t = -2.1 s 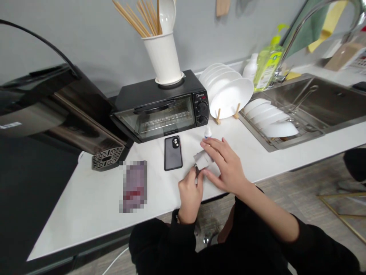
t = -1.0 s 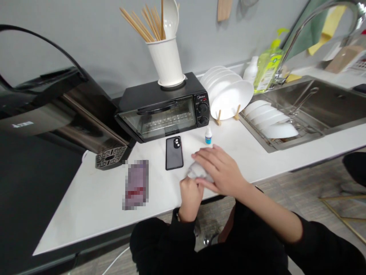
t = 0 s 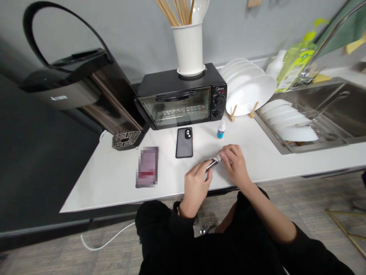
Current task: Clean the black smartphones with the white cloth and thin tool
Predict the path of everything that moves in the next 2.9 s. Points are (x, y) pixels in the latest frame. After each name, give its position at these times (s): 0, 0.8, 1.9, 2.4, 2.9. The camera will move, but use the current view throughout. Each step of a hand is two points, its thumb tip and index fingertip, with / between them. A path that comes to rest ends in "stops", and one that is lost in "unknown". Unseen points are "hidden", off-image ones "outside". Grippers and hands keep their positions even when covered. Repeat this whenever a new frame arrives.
white cleaning cloth: (219, 158) (208, 156) (235, 143) (204, 165) (216, 153)
left hand: (209, 169)/(213, 162) (207, 169)/(208, 173) (208, 171)/(211, 170) (208, 171)/(209, 178) (209, 172)/(212, 171)
right hand: (221, 154)/(216, 154) (201, 182)/(204, 156) (203, 180)/(208, 153) (198, 199)/(197, 166) (204, 183)/(208, 155)

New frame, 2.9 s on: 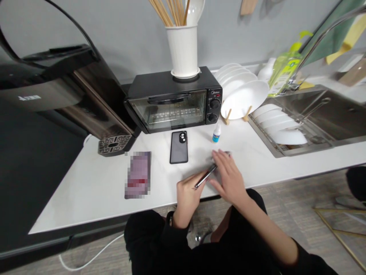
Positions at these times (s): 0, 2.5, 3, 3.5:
white cleaning cloth: (213, 160) (213, 159) (201, 169) (209, 159)
right hand: (200, 193)/(205, 162) (200, 195)/(205, 160) (193, 201)/(195, 167) (196, 192)/(197, 166)

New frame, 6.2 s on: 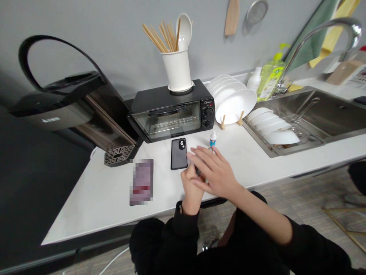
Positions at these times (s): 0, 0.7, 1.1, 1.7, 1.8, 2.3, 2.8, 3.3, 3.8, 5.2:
dark gray smartphone: hidden (201, 170) (204, 171) (210, 173) (211, 174) (211, 174) (207, 176) (208, 175) (212, 172) (208, 175)
white cleaning cloth: (191, 160) (189, 166) (193, 161) (213, 167) (215, 167) (196, 175) (214, 164) (221, 158) (199, 174) (214, 156)
right hand: (192, 178)/(190, 152) (186, 180)/(185, 158) (190, 172)/(187, 161) (222, 176)/(215, 171) (223, 176)/(215, 170) (197, 202)/(194, 182) (206, 190)/(204, 172) (203, 191)/(205, 168) (196, 201)/(198, 176) (201, 188)/(203, 167)

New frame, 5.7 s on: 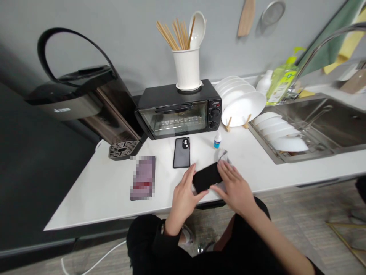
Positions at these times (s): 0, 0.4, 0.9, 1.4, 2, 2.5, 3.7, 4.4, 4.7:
dark gray smartphone: (210, 176) (211, 175) (211, 174) (215, 174) (213, 175) (210, 176) (208, 168) (205, 170) (205, 173)
white cleaning cloth: (224, 158) (226, 155) (210, 167) (205, 175) (214, 168) (226, 160) (198, 166) (223, 152) (220, 158)
left hand: (203, 189)/(196, 164) (203, 188)/(196, 164) (201, 188)/(196, 164) (199, 189)/(196, 164) (201, 190)/(195, 163) (203, 191)/(195, 163) (195, 167)/(197, 176) (191, 170)/(194, 177) (190, 177)/(193, 183)
right hand: (206, 189)/(211, 167) (205, 185)/(211, 163) (203, 191)/(205, 171) (200, 198)/(200, 178) (206, 189)/(204, 174) (211, 182)/(210, 168) (200, 191)/(201, 167) (198, 199)/(207, 162) (199, 200)/(207, 163)

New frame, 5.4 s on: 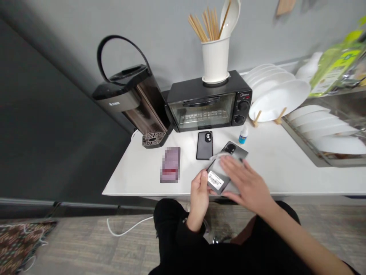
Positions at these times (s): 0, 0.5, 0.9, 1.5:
dark gray smartphone: (226, 167) (218, 163) (214, 154) (211, 156)
white cleaning cloth: (226, 165) (211, 167) (206, 162) (218, 137)
left hand: (208, 169)/(213, 174) (200, 168)/(208, 172) (196, 161)/(205, 166) (194, 157)/(202, 160)
right hand: (219, 194)/(220, 163) (209, 193)/(208, 162) (206, 188)/(204, 159) (210, 174)/(207, 149)

